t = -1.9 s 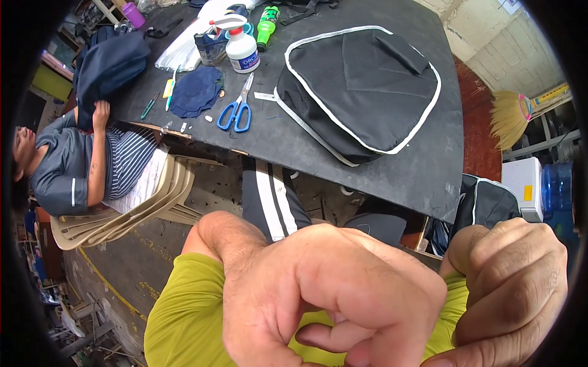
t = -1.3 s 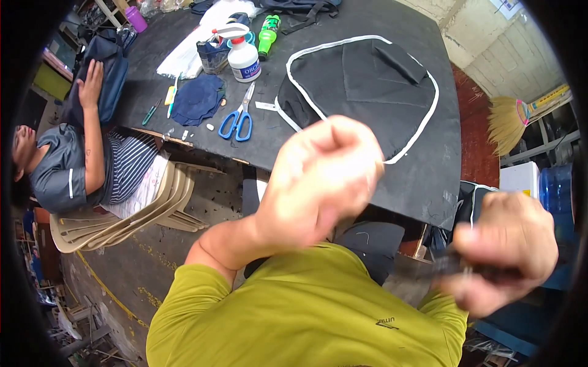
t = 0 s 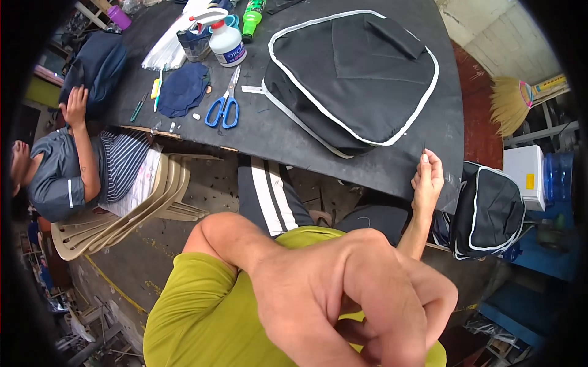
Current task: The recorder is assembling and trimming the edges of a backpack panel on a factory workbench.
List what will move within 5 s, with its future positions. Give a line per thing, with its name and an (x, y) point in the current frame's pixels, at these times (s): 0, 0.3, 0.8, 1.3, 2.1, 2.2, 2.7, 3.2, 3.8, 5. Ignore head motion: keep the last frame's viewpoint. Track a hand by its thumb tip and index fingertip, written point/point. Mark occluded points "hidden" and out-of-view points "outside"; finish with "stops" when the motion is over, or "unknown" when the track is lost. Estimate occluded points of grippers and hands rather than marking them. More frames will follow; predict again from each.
black and navy inside-out backpack with white binding: (349, 81) (349, 81) (353, 64) (401, 24) (377, 68) (374, 70) (381, 69) (367, 74) (364, 72) (349, 28)
small black thread snips: (425, 151) (434, 152) (443, 169) (440, 174) (454, 135) (449, 137) (438, 153) hidden hidden (415, 136)
left hand: outside outside (364, 106)/(366, 97) (336, 3)/(337, 13) (316, 102)/(309, 118) (312, 118)/(300, 141) (322, 80)/(303, 91) (305, 118)/(291, 124) (301, 116)/(287, 125) (308, 9)/(310, 45)
right hand: (425, 153)/(422, 148) (436, 155)/(430, 148) (448, 164)/(437, 163) (427, 156)/(430, 169) (439, 116)/(441, 111) (436, 120)/(436, 116) (430, 134)/(431, 133) (412, 40)/(418, 43) (426, 46)/(437, 52) (397, 101)/(397, 106)

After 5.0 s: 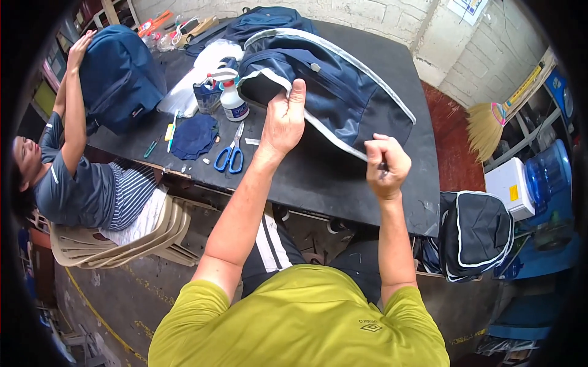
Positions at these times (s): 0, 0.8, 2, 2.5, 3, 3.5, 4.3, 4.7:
black and navy inside-out backpack with white binding: (329, 90) (366, 68) (331, 102) (333, 95) (335, 87) (388, 83) (373, 95) (369, 100)
small black thread snips: (383, 168) hidden (379, 190) (383, 184) (377, 176) (424, 144) hidden hidden
left hand: (298, 78)/(300, 105) (370, 125)/(382, 100) (323, 166)/(324, 161) (330, 158)/(326, 152) (348, 167)/(345, 157) (384, 63)/(372, 65) (372, 69)/(366, 58) (371, 46)/(363, 53)
right hand: (365, 142)/(367, 147) (431, 163)/(420, 159) (375, 178)/(376, 174) (384, 174)/(381, 172) (370, 165)/(378, 155) (417, 111)/(419, 116) (420, 74)/(429, 72) (385, 64)/(461, 37)

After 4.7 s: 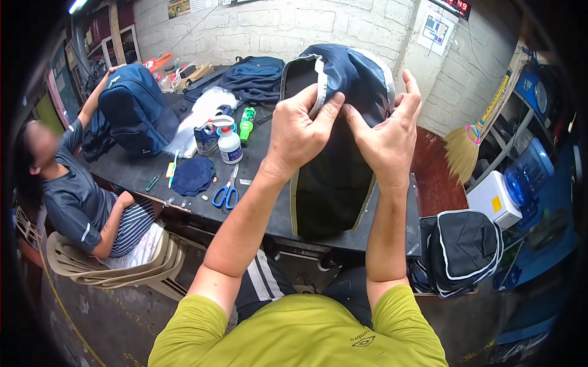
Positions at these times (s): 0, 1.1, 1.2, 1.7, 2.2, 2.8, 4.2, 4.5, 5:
black and navy inside-out backpack with white binding: (338, 138) (351, 144) (349, 143) (350, 144) (355, 145) (336, 147) (328, 128) (344, 150) (356, 141)
small black thread snips: hidden (365, 158) (354, 185) hidden hidden hidden (394, 175) (389, 163) (392, 174)
left hand: (337, 96)/(332, 102) (354, 100)/(342, 123) (351, 98)/(337, 121) (343, 110)/(340, 101) (283, 76)/(294, 46) (245, 43)/(249, 44) (253, 146)/(259, 143) (266, 170)/(268, 168) (370, 164)/(369, 162)
right hand: (350, 108)/(408, 74) (367, 161)/(358, 152) (359, 181)/(352, 175) (398, 114)/(425, 89) (418, 148)/(432, 120) (435, 147)/(441, 133) (392, 165)/(391, 159) (388, 152)/(386, 144) (388, 165)/(388, 157)

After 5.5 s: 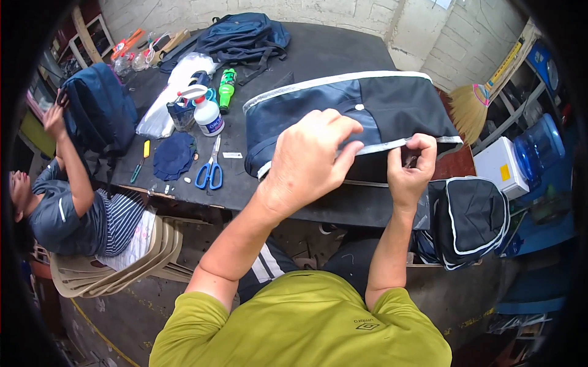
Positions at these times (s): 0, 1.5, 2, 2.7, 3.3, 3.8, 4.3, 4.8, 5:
black and navy inside-out backpack with white binding: (354, 115) (359, 113) (363, 119) (358, 119) (356, 140) (352, 141) (350, 135) (344, 138) (343, 137)
small black thread snips: (411, 161) (407, 162) (421, 171) (393, 174) (408, 170) (407, 164) (409, 149) (355, 107) (353, 107)
left hand: (355, 143)/(355, 132) (375, 145)/(373, 138) (369, 129)/(367, 132) (370, 139)/(366, 141) (292, 86)/(298, 93) (298, 118)/(303, 99) (315, 90)/(315, 85) (315, 78)/(322, 76) (315, 76)/(321, 73)
right hand: (402, 144)/(408, 147) (391, 143)/(388, 149) (404, 174)/(411, 158) (381, 167)/(394, 166) (392, 163)/(408, 156) (387, 160)/(405, 151) (395, 145)/(410, 136) (342, 101)/(349, 100) (341, 101)/(349, 99)

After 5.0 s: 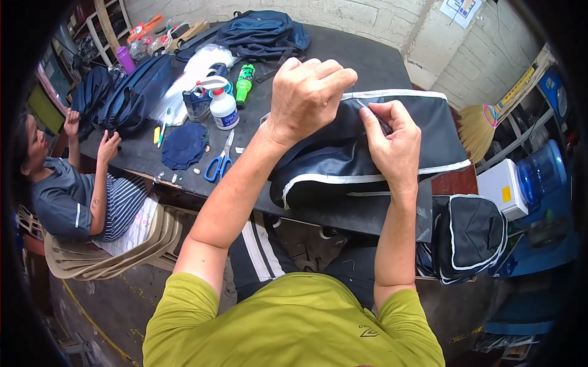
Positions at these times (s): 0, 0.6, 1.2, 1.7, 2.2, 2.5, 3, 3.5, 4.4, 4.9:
black and navy inside-out backpack with white binding: (363, 145) (359, 144) (362, 153) (367, 149) (368, 152) (366, 152) (325, 136) (321, 139) (318, 143) (334, 124)
small black thread snips: (375, 117) (366, 110) (412, 200) (431, 185) (437, 183) (463, 148) (429, 129) (354, 185) (408, 144) (429, 127)
left hand: (342, 82)/(348, 80) (343, 79)/(348, 80) (317, 75)/(312, 77) (332, 158)/(332, 151) (313, 131)/(315, 142) (302, 224)/(305, 176) (252, 126)/(267, 122) (299, 164)/(298, 160) (314, 218)/(305, 194) (261, 154)/(268, 136)
right hand: (363, 109)/(371, 108) (357, 107)/(364, 104) (392, 190)/(414, 196) (400, 167)/(421, 183) (408, 164)/(428, 179) (428, 125)/(445, 145) (405, 118)/(416, 136) (337, 181)/(358, 184) (408, 126)/(414, 139) (414, 120)/(409, 124)

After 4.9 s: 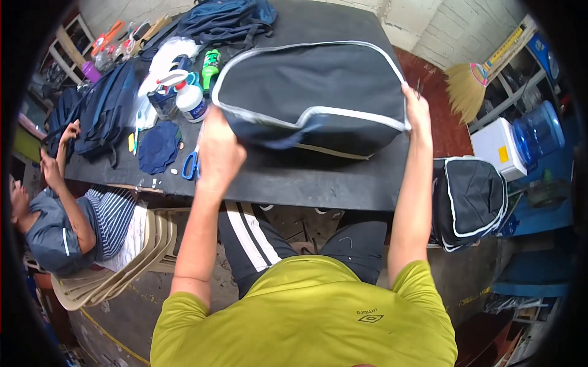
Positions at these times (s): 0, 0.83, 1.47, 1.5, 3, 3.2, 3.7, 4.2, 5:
black and navy inside-out backpack with white binding: (311, 96) (319, 111) (316, 116) (317, 117) (318, 115) (317, 115) (315, 116) stops
small black thread snips: (418, 89) (364, 181) (374, 189) (374, 191) (381, 171) (376, 173) (375, 180) (388, 185) (375, 173)
left hand: (235, 141)/(239, 120) (323, 183)/(326, 177) (336, 174)/(335, 174) (335, 175)/(334, 174) (361, 164)/(358, 162) (357, 164)/(354, 164) (353, 166)/(350, 166) (347, 172)/(343, 177) (356, 177)/(350, 171)
right hand: (400, 83)/(396, 87) (352, 167)/(346, 173) (360, 188)/(369, 175) (359, 189)/(369, 176) (368, 166)/(365, 165) (365, 169)/(364, 167) (367, 178)/(377, 170) (375, 178)/(380, 170) (371, 173)/(373, 171)

